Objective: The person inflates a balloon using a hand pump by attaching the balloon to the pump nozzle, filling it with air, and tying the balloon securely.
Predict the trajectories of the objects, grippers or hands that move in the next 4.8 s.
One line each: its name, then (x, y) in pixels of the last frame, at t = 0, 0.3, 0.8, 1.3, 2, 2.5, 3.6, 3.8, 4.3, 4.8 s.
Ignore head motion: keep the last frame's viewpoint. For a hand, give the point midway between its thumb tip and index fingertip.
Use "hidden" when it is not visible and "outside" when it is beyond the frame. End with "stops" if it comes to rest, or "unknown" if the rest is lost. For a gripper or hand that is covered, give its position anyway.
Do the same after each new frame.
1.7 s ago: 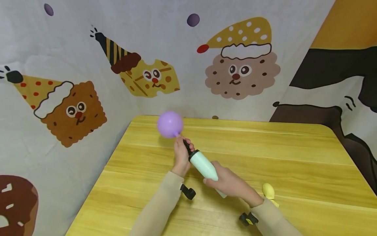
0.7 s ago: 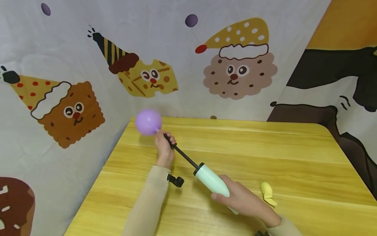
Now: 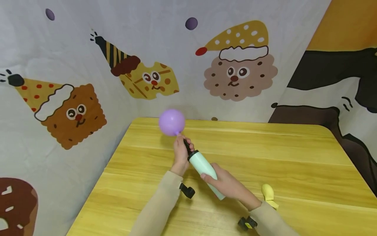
purple balloon: (172, 123) (166, 119) (152, 123) (157, 124) (165, 126) (148, 129) (161, 129) (153, 128) (147, 127) (162, 133)
mint green hand pump: (203, 167) (203, 163) (210, 181) (206, 175) (200, 169) (206, 181) (197, 170) (202, 175) (206, 181) (200, 174)
left hand: (184, 136) (178, 130) (165, 133) (171, 136) (176, 137) (161, 137) (174, 141) (166, 138) (162, 137) (176, 143)
right hand: (204, 172) (206, 169) (213, 184) (209, 179) (203, 175) (209, 185) (200, 174) (205, 179) (210, 187) (202, 177)

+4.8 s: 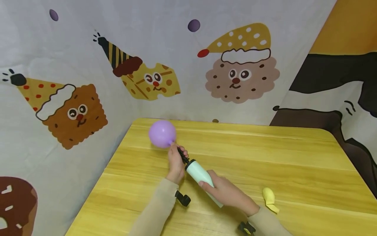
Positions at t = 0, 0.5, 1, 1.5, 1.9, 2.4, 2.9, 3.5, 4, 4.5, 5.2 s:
purple balloon: (163, 134) (161, 129) (145, 130) (136, 130) (131, 130) (162, 125) (179, 128) (191, 130) (198, 131) (217, 135) (224, 134)
mint green hand pump: (200, 176) (198, 173) (208, 186) (212, 188) (218, 188) (263, 175) (287, 181) (312, 187) stops
left hand: (177, 145) (172, 140) (157, 138) (147, 138) (145, 136) (171, 142) (183, 148) (189, 154) (193, 155) (205, 157) (217, 157)
right hand: (203, 179) (202, 177) (211, 190) (215, 193) (224, 192) (269, 180) unknown

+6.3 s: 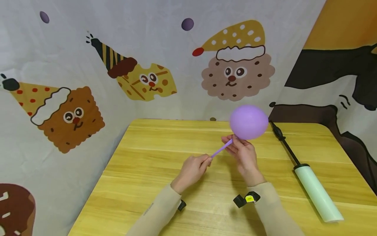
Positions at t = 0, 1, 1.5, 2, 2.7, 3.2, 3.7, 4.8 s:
purple balloon: (249, 123) (219, 126) (205, 142) (195, 147) (188, 149) (188, 154) (191, 154) (195, 167)
left hand: (212, 163) (215, 165) (217, 156) (210, 157) (202, 158) (205, 159) (209, 161) (210, 163)
right hand: (230, 136) (214, 147) (214, 163) (212, 165) (215, 167) (212, 167) (215, 164) (230, 143)

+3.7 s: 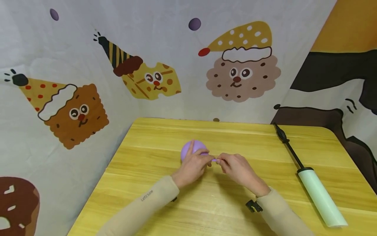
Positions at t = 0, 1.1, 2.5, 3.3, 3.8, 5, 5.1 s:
purple balloon: (194, 154) (198, 167) (203, 181) (204, 160) (204, 151) (209, 179) (207, 180)
left hand: (212, 161) (214, 164) (211, 145) (219, 149) (221, 149) (216, 154) (216, 155)
right hand: (219, 164) (235, 144) (223, 143) (220, 158) (219, 158) (215, 151) (215, 153)

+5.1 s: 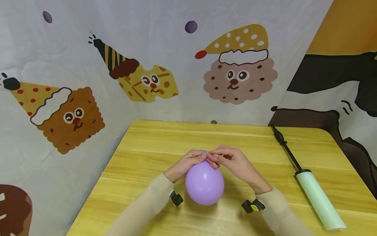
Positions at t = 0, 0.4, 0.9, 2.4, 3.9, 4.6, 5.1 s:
purple balloon: (204, 184) (202, 185) (201, 189) (204, 191) (212, 173) (209, 183) (203, 183)
left hand: (214, 158) (213, 162) (214, 167) (220, 169) (216, 154) (213, 155) (212, 156)
right hand: (213, 156) (213, 161) (215, 167) (227, 170) (223, 147) (218, 156) (218, 156)

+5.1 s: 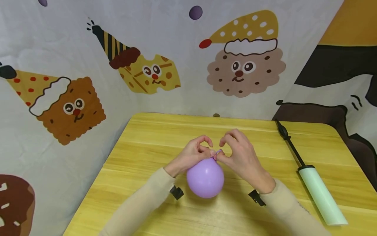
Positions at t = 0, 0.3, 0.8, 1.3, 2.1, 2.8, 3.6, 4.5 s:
purple balloon: (206, 178) (203, 179) (204, 184) (206, 177) (210, 169) (223, 161) (218, 165) (215, 169)
left hand: (215, 151) (215, 152) (219, 158) (215, 146) (214, 142) (221, 146) (214, 139) (222, 148)
right hand: (222, 150) (222, 154) (221, 156) (224, 151) (217, 150) (230, 146) (229, 149) (226, 157)

